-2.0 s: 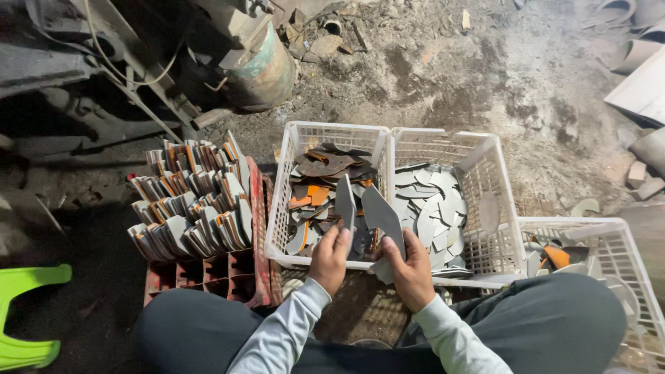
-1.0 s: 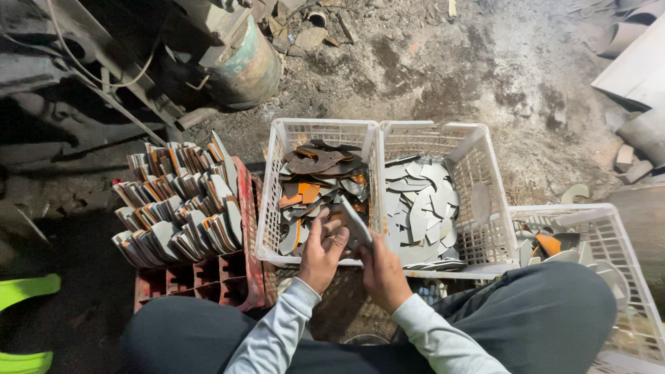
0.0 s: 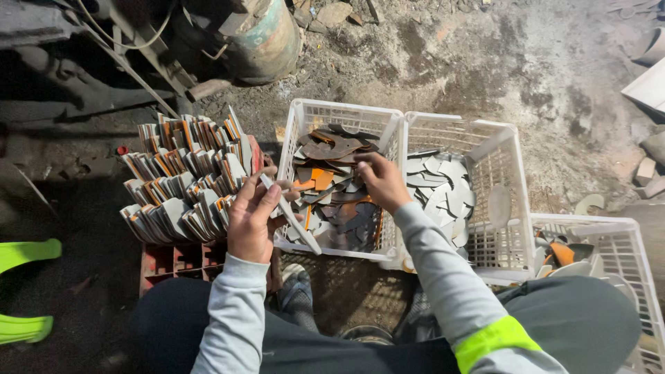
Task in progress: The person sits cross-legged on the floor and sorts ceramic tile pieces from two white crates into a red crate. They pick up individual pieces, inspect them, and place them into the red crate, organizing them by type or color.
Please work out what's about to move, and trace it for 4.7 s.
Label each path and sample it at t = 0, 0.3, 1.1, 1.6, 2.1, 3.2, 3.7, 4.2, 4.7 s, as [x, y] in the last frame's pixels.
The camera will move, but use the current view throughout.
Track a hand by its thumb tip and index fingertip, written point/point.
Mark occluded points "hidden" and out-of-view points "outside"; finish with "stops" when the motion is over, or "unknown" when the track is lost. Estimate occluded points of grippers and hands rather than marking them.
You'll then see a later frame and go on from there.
stack of gray curved tile pieces: [291, 216] [280, 215] [292, 218] [354, 248] [350, 237] [296, 261] [233, 256] [168, 256] [101, 246]
orange and brown curved tile piece: hidden [343, 208] [370, 171] [367, 229] [353, 230] [300, 259] hidden hidden hidden
left hand: [275, 187]/[274, 168] [278, 193]/[278, 178] [298, 200]/[289, 194] [338, 210]/[336, 210] [343, 219]/[334, 199] [274, 223]/[286, 214] [230, 249]/[222, 234] [171, 252]/[159, 243] [113, 250]/[96, 247]
right hand: [360, 166]/[355, 161] [328, 187]/[328, 193] [388, 156]/[389, 154] [372, 239]/[364, 230] [359, 246]/[355, 221] [310, 309]/[295, 253] [267, 301]/[240, 262] [211, 297]/[189, 261] [266, 281]/[257, 254]

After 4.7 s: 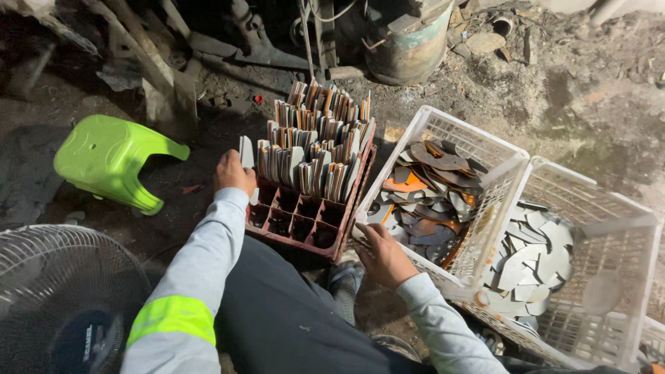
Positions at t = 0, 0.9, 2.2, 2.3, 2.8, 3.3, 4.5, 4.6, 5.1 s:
stack of gray curved tile pieces: [247, 161] [254, 183] [274, 179] stops
stack of gray curved tile pieces: hidden hidden hidden hidden hidden [502, 265] [560, 242] [547, 249] [511, 244]
left hand: [248, 169]/[238, 161] [264, 189]/[244, 186] [409, 263]/[406, 246] [408, 260]/[405, 244] [424, 259]/[422, 244] [434, 260]/[432, 247] [487, 270]/[487, 243] [469, 254]/[467, 239] [444, 224]/[447, 219]
right hand: [357, 249]/[359, 223] [381, 254]/[374, 237] [559, 265]/[568, 267] [555, 262]/[569, 264] [493, 268]/[505, 265] [479, 264]/[498, 262] [537, 245]/[542, 245] [527, 247]/[531, 252] [552, 265]/[562, 259]

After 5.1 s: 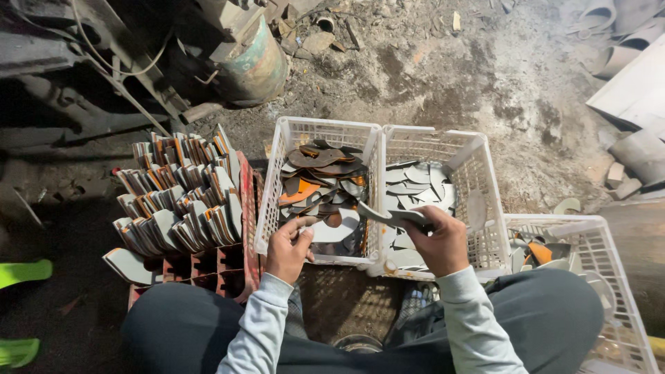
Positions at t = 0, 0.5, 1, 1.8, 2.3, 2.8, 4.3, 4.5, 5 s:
stack of gray curved tile pieces: [369, 220] [330, 257] [326, 255] [328, 265] [314, 250] [319, 256] [389, 205] [370, 212] [343, 226]
dark brown curved tile piece: hidden hidden hidden hidden hidden hidden [348, 199] [349, 204] [354, 212]
left hand: [312, 230]/[316, 222] [320, 235]/[332, 245] [302, 231]/[314, 228] [299, 230]/[311, 228] [292, 227]/[305, 224] [299, 227]/[310, 222] [348, 220]/[347, 212] [361, 236]/[364, 233] [355, 258]/[351, 249]
right hand: [401, 223]/[406, 215] [335, 279]/[335, 248] [332, 275]/[330, 245] [365, 238]/[372, 206] [333, 282]/[316, 251] [331, 284]/[322, 251] [401, 217]/[393, 214] [380, 230]/[382, 224] [360, 241]/[359, 227]

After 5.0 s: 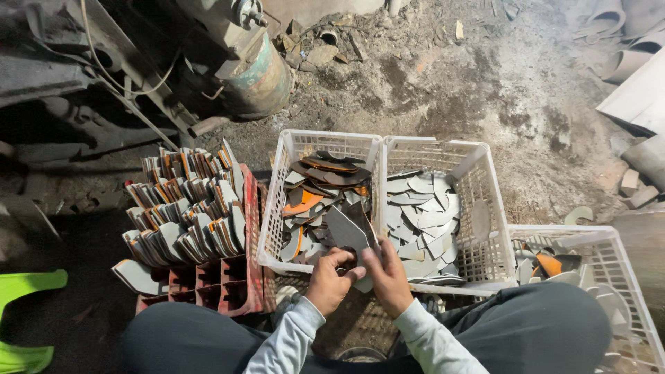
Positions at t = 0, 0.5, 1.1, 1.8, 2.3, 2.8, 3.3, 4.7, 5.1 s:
stack of gray curved tile pieces: [350, 239] [337, 250] [327, 260] [285, 272] [132, 261] [139, 266] [152, 274] [144, 271] [144, 271]
dark brown curved tile piece: [361, 224] [339, 249] [327, 261] hidden hidden hidden hidden hidden hidden
left hand: [362, 271]/[359, 262] [331, 240]/[327, 224] [313, 239]/[317, 222] [276, 268]/[272, 256] [125, 266]/[113, 253] [155, 274]/[106, 264] [162, 241]/[111, 236] [351, 249]/[356, 245] [384, 275]/[387, 251]
right hand: [367, 254]/[366, 240] [344, 278]/[343, 247] [334, 298]/[330, 255] [307, 322]/[285, 277] [314, 303]/[307, 268] [326, 297]/[320, 278] [450, 181]/[447, 169] [424, 236]/[426, 228] [418, 218]/[408, 228]

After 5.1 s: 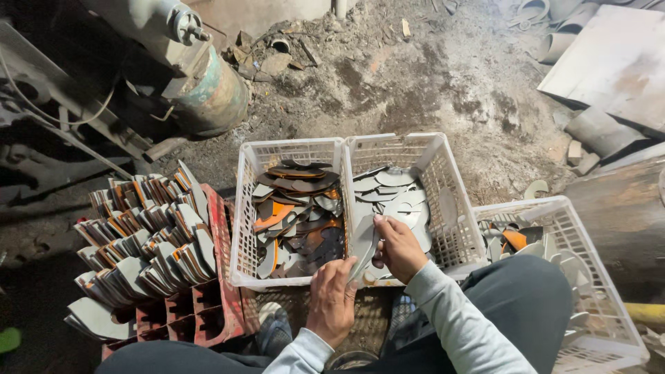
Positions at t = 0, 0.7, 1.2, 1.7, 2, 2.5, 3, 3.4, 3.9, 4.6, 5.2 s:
stack of gray curved tile pieces: [364, 247] [324, 260] [306, 265] [321, 251] [353, 216] [351, 212] [356, 217] [321, 251] [319, 255] [320, 253] [300, 256]
orange and brown curved tile piece: hidden [275, 211] [275, 211] [275, 211] [275, 211] [281, 199] [294, 215] [319, 228] [319, 237] [308, 247] [297, 257]
left hand: [351, 280]/[351, 257] [307, 251]/[311, 238] [294, 254]/[292, 236] [312, 238]/[317, 230] [273, 216]/[269, 203] [270, 208]/[267, 205] [266, 228]/[267, 218] [275, 239]/[285, 240] [287, 243]/[292, 238] [269, 243]/[273, 236] [287, 244]/[295, 237]
right hand: [379, 218]/[371, 229] [336, 281]/[340, 277] [324, 293]/[311, 264] [331, 284]/[324, 247] [354, 249]/[357, 223] [358, 238]/[357, 220] [371, 232]/[366, 224] [342, 254]/[341, 246] [340, 258]/[340, 253] [363, 242]/[350, 237] [323, 283]/[313, 255]

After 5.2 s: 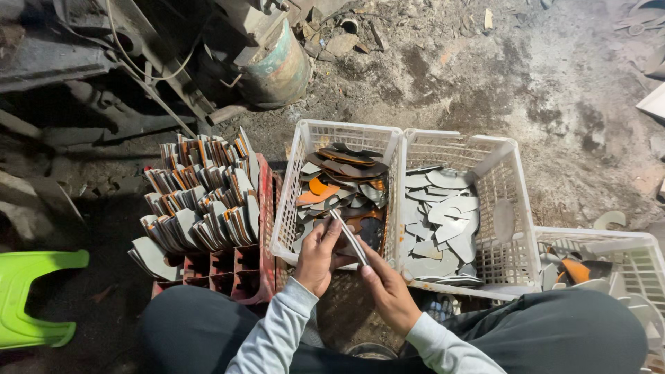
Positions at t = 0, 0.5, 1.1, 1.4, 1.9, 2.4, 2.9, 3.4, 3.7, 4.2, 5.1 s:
stack of gray curved tile pieces: [349, 238] [347, 247] [338, 259] [319, 260] [148, 246] [163, 251] [167, 249] stops
pair of gray curved tile pieces: hidden hidden hidden hidden hidden hidden hidden [471, 192] [467, 196] [475, 190] [406, 219]
left hand: [336, 224]/[343, 220] [334, 227]/[341, 217] [323, 231]/[334, 222] [314, 254]/[309, 243] [150, 247]/[137, 238] [165, 258]/[145, 238] [183, 249]/[140, 210] [269, 239]/[258, 228] [280, 253]/[273, 242] [309, 248]/[303, 235] [393, 244]/[398, 237]
right hand: [365, 269]/[359, 240] [352, 288]/[351, 245] [351, 316]/[339, 259] [345, 316]/[324, 265] [342, 293]/[332, 247] [349, 295]/[338, 262] [382, 273]/[372, 249] [455, 188]/[488, 200] [449, 197]/[484, 208] [461, 199]/[474, 191] [420, 234]/[415, 227]

